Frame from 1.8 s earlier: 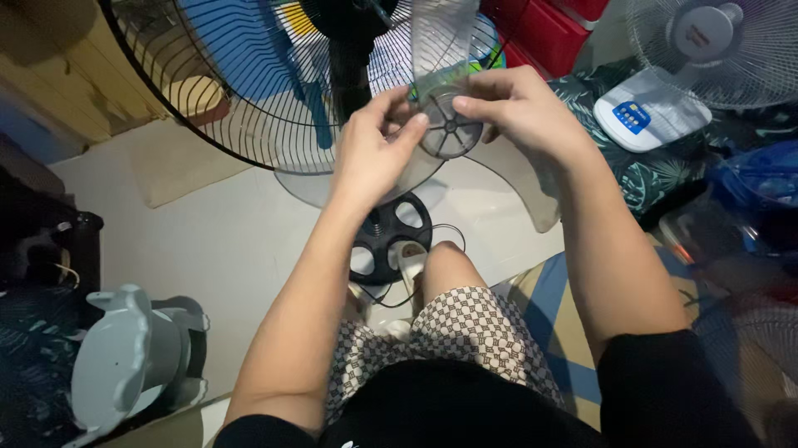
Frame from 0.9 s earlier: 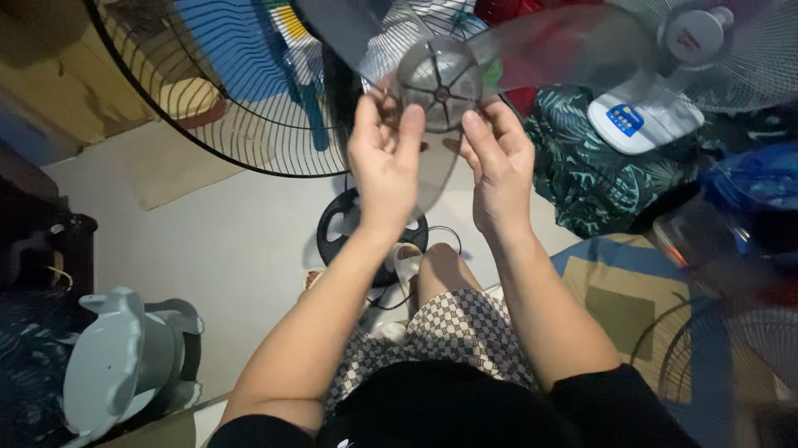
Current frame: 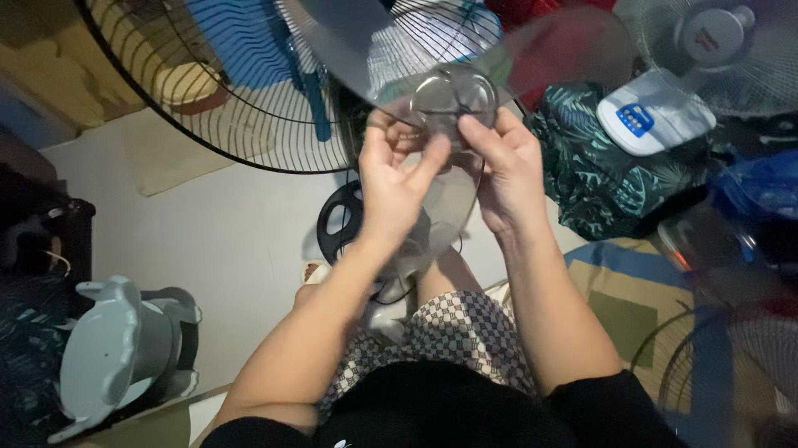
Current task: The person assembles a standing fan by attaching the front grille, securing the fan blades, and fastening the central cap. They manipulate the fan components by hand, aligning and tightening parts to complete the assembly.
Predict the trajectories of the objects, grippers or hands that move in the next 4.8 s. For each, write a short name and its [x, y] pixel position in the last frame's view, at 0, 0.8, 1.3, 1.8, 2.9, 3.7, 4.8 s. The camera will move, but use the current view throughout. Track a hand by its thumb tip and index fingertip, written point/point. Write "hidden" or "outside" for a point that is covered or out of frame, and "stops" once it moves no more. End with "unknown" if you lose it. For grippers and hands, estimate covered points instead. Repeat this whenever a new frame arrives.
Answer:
translucent three-blade fan propeller: [454, 103] [434, 147] [435, 130] [403, 50] [386, 44] [395, 45] [381, 32]
left hand: [432, 146]/[411, 109] [387, 42]/[388, 15] [390, 39]/[385, 15] [358, 101]/[353, 66] [372, 85]/[351, 45] [392, 86]/[354, 42] [382, 69]/[347, 28]
right hand: [473, 125]/[468, 113] [450, 159]/[448, 137] [452, 139]/[444, 110] [424, 65]/[424, 43] [413, 48]/[403, 26] [416, 56]/[413, 8] [401, 42]/outside

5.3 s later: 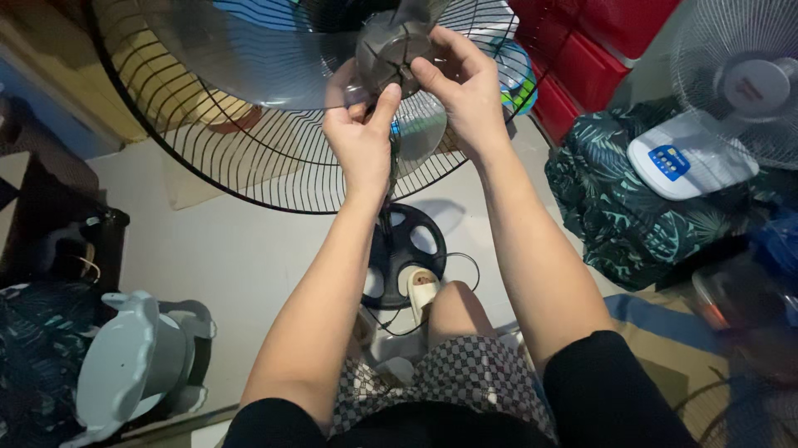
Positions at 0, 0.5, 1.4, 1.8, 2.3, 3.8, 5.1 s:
translucent three-blade fan propeller: [397, 59] [403, 55] hidden hidden hidden hidden [395, 36]
black round blade locking cap: hidden hidden outside outside outside outside [395, 64]
left hand: [394, 88]/[362, 59] [401, 89]/[371, 59] [519, 209]/[496, 172] [641, 358]/[681, 309] [669, 415]/[728, 375] [698, 419]/[758, 377] [404, 82]/[397, 11]
right hand: [416, 66]/[423, 32] [427, 69]/[435, 39] [540, 166]/[556, 140] [706, 292]/[732, 279] outside outside [424, 92]/[452, 53]

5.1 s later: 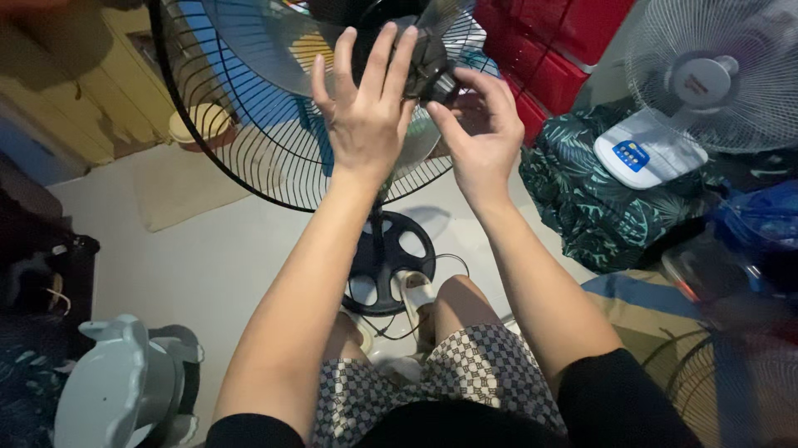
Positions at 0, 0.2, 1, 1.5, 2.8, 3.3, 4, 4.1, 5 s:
black round blade locking cap: [440, 88] [427, 82] [424, 76] [421, 77] [422, 75] [422, 78] stops
left hand: [408, 100]/[407, 38] [407, 99]/[409, 37] [402, 96]/[401, 36] [404, 102]/[402, 36] [382, 86]/[399, 29] [397, 95]/[400, 28] stops
right hand: [431, 108]/[456, 73] [424, 104]/[443, 67] [416, 96]/[433, 59] [430, 105]/[422, 74] [401, 87]/[433, 63] [411, 97]/[433, 67] [411, 102]/[414, 71] [412, 100]/[423, 65] [407, 97]/[422, 60]

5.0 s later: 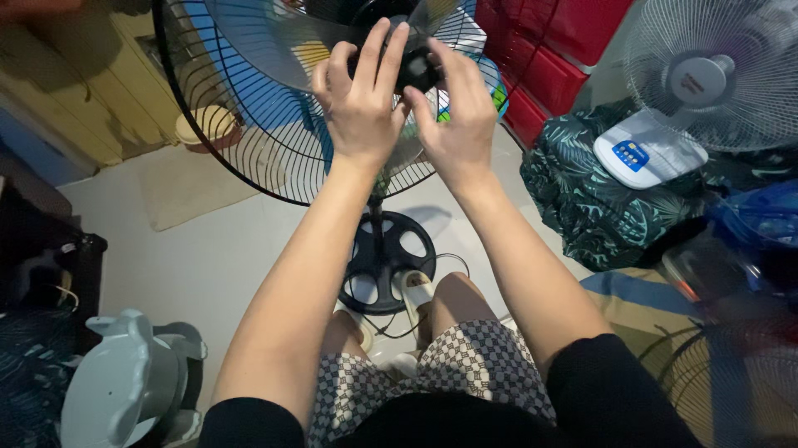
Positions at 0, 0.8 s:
left hand: [398, 88]/[400, 27] [407, 98]/[394, 44]

